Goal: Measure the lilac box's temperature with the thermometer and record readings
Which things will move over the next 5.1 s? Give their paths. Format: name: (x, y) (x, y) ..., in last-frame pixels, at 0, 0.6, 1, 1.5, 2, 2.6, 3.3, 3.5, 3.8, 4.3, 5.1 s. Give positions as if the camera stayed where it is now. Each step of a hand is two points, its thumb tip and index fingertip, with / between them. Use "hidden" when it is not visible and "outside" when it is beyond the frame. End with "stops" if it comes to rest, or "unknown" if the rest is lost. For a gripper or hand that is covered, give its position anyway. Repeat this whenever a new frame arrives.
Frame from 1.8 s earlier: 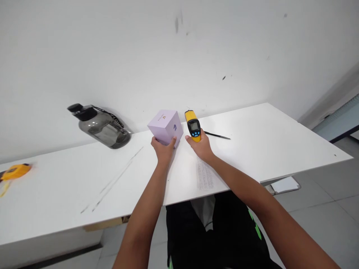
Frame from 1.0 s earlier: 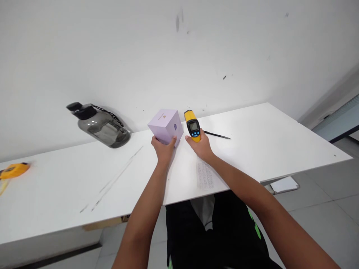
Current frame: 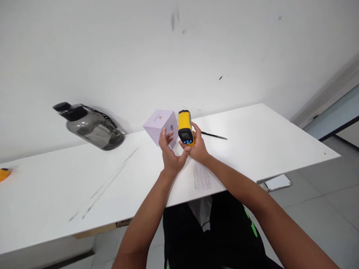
yellow infrared thermometer: (186, 129) (182, 133) (194, 138) (194, 142) (195, 142) (195, 142) (195, 142) (195, 142) (195, 142) (194, 142) (196, 139)
black pen: (214, 135) (214, 131) (214, 129) (227, 148) (221, 146) (221, 146) (222, 145) (222, 146) (221, 146) (223, 141) (216, 130)
left hand: (188, 146)/(164, 129) (187, 144)/(182, 139) (193, 148)/(188, 137) (196, 150)/(191, 142) (194, 152)/(191, 142) (194, 151)/(190, 142) (194, 151)/(190, 141) (193, 151)/(191, 141) (193, 151)/(191, 142) (193, 151)/(190, 143) (192, 148)/(191, 140)
right hand: (179, 144)/(190, 122) (198, 141)/(193, 130) (214, 128)/(213, 130) (208, 143)/(207, 151) (203, 149)/(210, 155) (204, 149)/(210, 155) (204, 148)/(210, 155) (204, 148)/(211, 155) (204, 148)/(211, 155) (205, 142)/(211, 150) (227, 131)/(225, 128)

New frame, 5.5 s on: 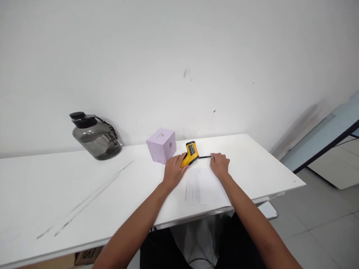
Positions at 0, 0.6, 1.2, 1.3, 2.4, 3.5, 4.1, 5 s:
lilac cube box: (162, 145) (162, 145) (162, 145) (162, 145) (169, 150) stops
yellow infrared thermometer: (191, 154) (182, 154) (185, 156) (185, 154) (186, 157) (187, 155) (190, 153) (192, 152)
left hand: (186, 164)/(185, 153) (181, 165)/(176, 152) (177, 164)/(169, 149) (181, 166)/(171, 149) (168, 155)/(164, 152) stops
right hand: (213, 157)/(210, 154) (170, 175)/(174, 158) (173, 166)/(184, 157) (175, 164)/(184, 156) (180, 163)/(180, 161) (180, 163)/(184, 160) (182, 160)/(189, 158) (183, 159)/(190, 157)

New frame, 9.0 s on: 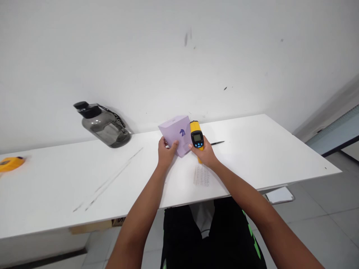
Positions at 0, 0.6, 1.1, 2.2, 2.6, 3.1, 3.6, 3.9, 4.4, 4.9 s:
lilac cube box: (176, 134) (177, 135) (177, 134) (161, 132) (158, 131) stops
yellow infrared thermometer: (197, 137) (197, 138) (196, 138) (188, 146) (183, 150) (187, 152) (187, 153) (187, 152) (188, 151) (188, 149)
black pen: (215, 143) (215, 143) (215, 143) (215, 143) (215, 143) (215, 143) (215, 143) (215, 143) (215, 143) (207, 142)
left hand: (177, 141)/(169, 137) (177, 140)/(169, 136) (178, 141)/(169, 136) (171, 139)/(151, 136) (167, 138)/(148, 133) (185, 145)/(187, 146) (185, 145)/(186, 149) (183, 145)/(184, 150) (184, 144)/(183, 150) (190, 149)/(191, 148)
right hand: (188, 146)/(196, 143) (188, 145)/(196, 143) (188, 146)/(196, 143) (193, 154)/(190, 143) (191, 153)/(183, 145) (191, 153)/(182, 151) (192, 152)/(182, 150) (195, 151)/(182, 146) (210, 147)/(201, 135) (212, 143)/(206, 141)

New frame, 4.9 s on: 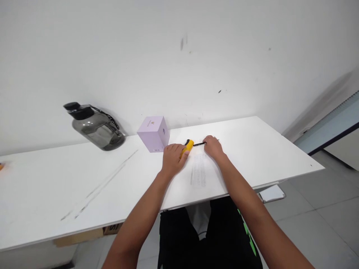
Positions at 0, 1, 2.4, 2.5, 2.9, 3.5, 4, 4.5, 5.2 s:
yellow infrared thermometer: (185, 150) (178, 153) stops
black pen: (204, 143) (221, 149) (212, 147) (212, 147) (212, 147) (212, 147) (212, 147) (220, 146) (202, 142)
left hand: (187, 151)/(187, 150) (200, 166)/(196, 161) (200, 166)/(198, 162) (200, 166)/(198, 161) (200, 166)/(198, 159) (200, 166)/(198, 160) (200, 166)/(198, 160) (199, 163)/(198, 159) (170, 143)/(156, 134)
right hand: (207, 144)/(201, 142) (206, 143)/(204, 137) (202, 147)/(206, 154) (202, 147)/(206, 154) (201, 147)/(207, 155) (202, 147)/(209, 154) (202, 147)/(210, 153) (207, 138)/(206, 147) (210, 143)/(207, 139)

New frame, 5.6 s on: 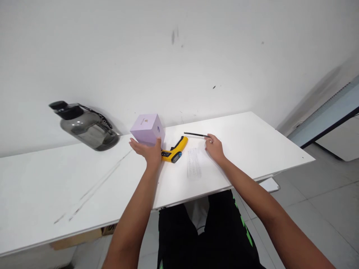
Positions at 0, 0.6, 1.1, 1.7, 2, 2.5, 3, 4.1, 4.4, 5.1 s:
lilac cube box: (148, 131) (148, 130) (148, 132) (145, 130) (151, 133) (160, 134) (160, 134) (154, 131) stops
yellow infrared thermometer: (175, 152) (175, 152) (173, 152) (171, 145) (179, 134) (179, 134) (180, 135) (189, 128) stops
left hand: (159, 138)/(130, 137) (157, 137)/(133, 135) (158, 139)/(134, 135) (154, 137)/(133, 135) (148, 136)/(144, 135) (159, 137)/(153, 134) (162, 138)/(151, 133) (163, 139)/(139, 133) (165, 140)/(141, 134) (167, 140)/(138, 133)
right hand: (207, 141)/(205, 134) (203, 141)/(200, 136) (193, 148)/(178, 144) (182, 147)/(173, 140) (177, 143)/(178, 136) (175, 144)/(178, 143) (176, 144)/(177, 143) (184, 137)/(193, 123) (182, 138)/(193, 123) (181, 139)/(190, 124)

